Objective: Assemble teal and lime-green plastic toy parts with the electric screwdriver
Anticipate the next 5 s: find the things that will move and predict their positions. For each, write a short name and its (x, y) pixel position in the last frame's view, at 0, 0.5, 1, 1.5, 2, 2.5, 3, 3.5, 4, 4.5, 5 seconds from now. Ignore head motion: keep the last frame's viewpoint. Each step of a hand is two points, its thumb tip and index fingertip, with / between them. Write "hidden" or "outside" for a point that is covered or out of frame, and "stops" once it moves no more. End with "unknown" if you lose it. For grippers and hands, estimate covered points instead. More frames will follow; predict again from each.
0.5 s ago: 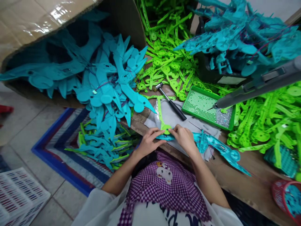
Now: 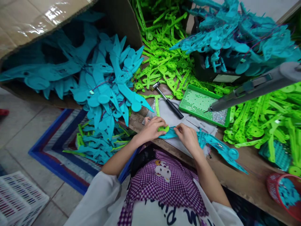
lime-green plastic arm: (159, 116) (159, 114) (160, 113) (161, 109) (162, 111) (161, 110) (161, 109) (160, 109) (161, 116) stops
gray electric screwdriver: (256, 86) (256, 86) (256, 86) (256, 86) (256, 86) (256, 86) (256, 86) (256, 86) (256, 86) (256, 86) (236, 96)
left hand: (167, 133)/(167, 128) (167, 132)/(169, 125) (170, 128)/(168, 125) (170, 126)/(167, 126) (170, 125)/(172, 127) (164, 125)/(173, 132) (165, 125)/(173, 132) (165, 125)/(172, 132) (170, 125)/(170, 115) (170, 125)/(167, 117) (169, 125)/(170, 120)
right hand: (175, 129)/(176, 130) (173, 136)/(170, 132) (175, 136)/(172, 135) (176, 136)/(172, 135) (180, 135)/(176, 134) (179, 131)/(179, 131) (186, 131)/(186, 132) (188, 131)/(188, 133) (186, 134)/(183, 131) (184, 134)/(181, 128) unknown

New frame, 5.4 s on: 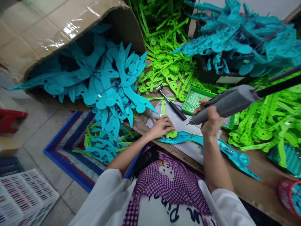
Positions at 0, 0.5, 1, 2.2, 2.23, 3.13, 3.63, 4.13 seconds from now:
teal plastic toy bow body: (201, 141) (209, 144) (208, 144) (206, 156) (206, 156) (200, 145) (198, 142) (200, 141)
lime-green plastic arm: (164, 114) (162, 115) (162, 113) (153, 112) (154, 112) (157, 114) (158, 114) (157, 117)
gray electric screwdriver: (223, 105) (201, 123) (187, 124) (175, 118) (177, 114) (168, 125) (228, 117) (247, 102)
left hand: (175, 130)/(174, 130) (174, 126)/(173, 127) (169, 126)/(172, 127) (184, 132)/(170, 104) (179, 133)/(168, 106) unknown
right hand: (211, 108)/(204, 107) (188, 126)/(179, 118) (176, 132)/(168, 125) unknown

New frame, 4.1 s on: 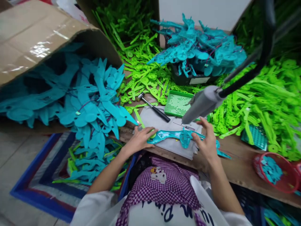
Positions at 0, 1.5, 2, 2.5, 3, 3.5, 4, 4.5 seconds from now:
teal plastic toy bow body: (185, 137) (185, 140) (196, 136) (196, 134) (191, 137) (184, 135) (194, 138) (192, 136)
left hand: (154, 145)/(158, 129) (201, 136)/(201, 138) (234, 151)/(227, 156) (224, 148)/(218, 153) (220, 146)/(220, 147) (206, 146)/(207, 140) (224, 173)/(231, 149) (211, 149)/(206, 153)
right hand: (191, 133)/(196, 120) (243, 156)/(241, 155) (270, 147)/(270, 145) (265, 187)/(244, 184) (259, 155)/(253, 149) (247, 159)/(246, 163) (247, 173)/(235, 169) (237, 160)/(229, 156)

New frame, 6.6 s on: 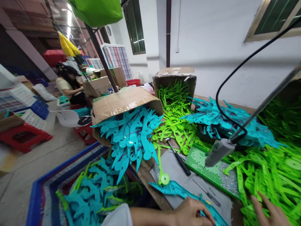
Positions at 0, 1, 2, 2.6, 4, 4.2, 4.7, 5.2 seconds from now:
teal plastic toy bow body: (193, 198) (202, 201) (198, 201) (196, 200) (196, 200) (196, 200) (201, 206) (203, 209)
left hand: outside/(215, 224) outside outside outside outside outside outside outside
right hand: (253, 197)/(254, 188) outside outside outside outside outside outside outside

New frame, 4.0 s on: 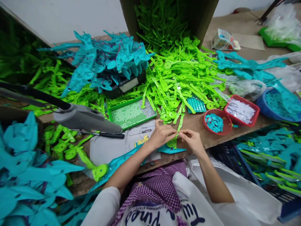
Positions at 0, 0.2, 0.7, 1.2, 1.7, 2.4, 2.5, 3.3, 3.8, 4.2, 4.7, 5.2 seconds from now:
teal plastic toy bow body: (137, 150) (137, 150) (141, 151) (142, 151) (142, 151) (140, 153) (140, 154) (138, 157) (138, 157) (138, 157) (139, 161) (140, 160)
left hand: (178, 134)/(178, 135) (179, 133)/(178, 134) (178, 143)/(179, 134) (178, 143)/(179, 136) (178, 143)/(180, 136) (177, 147)/(178, 139) (177, 147)/(179, 140) (179, 131)/(171, 127) (174, 124)/(175, 126) (193, 146)/(192, 146) (185, 140)/(188, 138) (174, 144)/(177, 136)
right hand: (179, 134)/(178, 134) (180, 133)/(179, 133) (183, 121)/(183, 123) (183, 123)/(183, 125) (184, 124)/(184, 126) (182, 127)/(182, 127) stops

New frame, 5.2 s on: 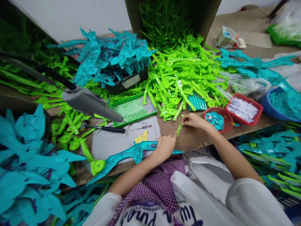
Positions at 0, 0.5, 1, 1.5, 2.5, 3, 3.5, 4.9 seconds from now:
left hand: (173, 139)/(176, 132) (176, 135)/(176, 135) (177, 135)/(174, 135) (176, 135)/(175, 134) (176, 135)/(175, 134) (173, 136)/(174, 136) (166, 145)/(173, 143) (165, 145)/(170, 143)
right hand: (182, 124)/(182, 124) (182, 124)/(182, 124) (182, 124)/(182, 124) (182, 124)/(182, 124) (176, 135)/(177, 132) (176, 135)/(175, 134) (176, 135)/(176, 135) (175, 140)/(174, 136)

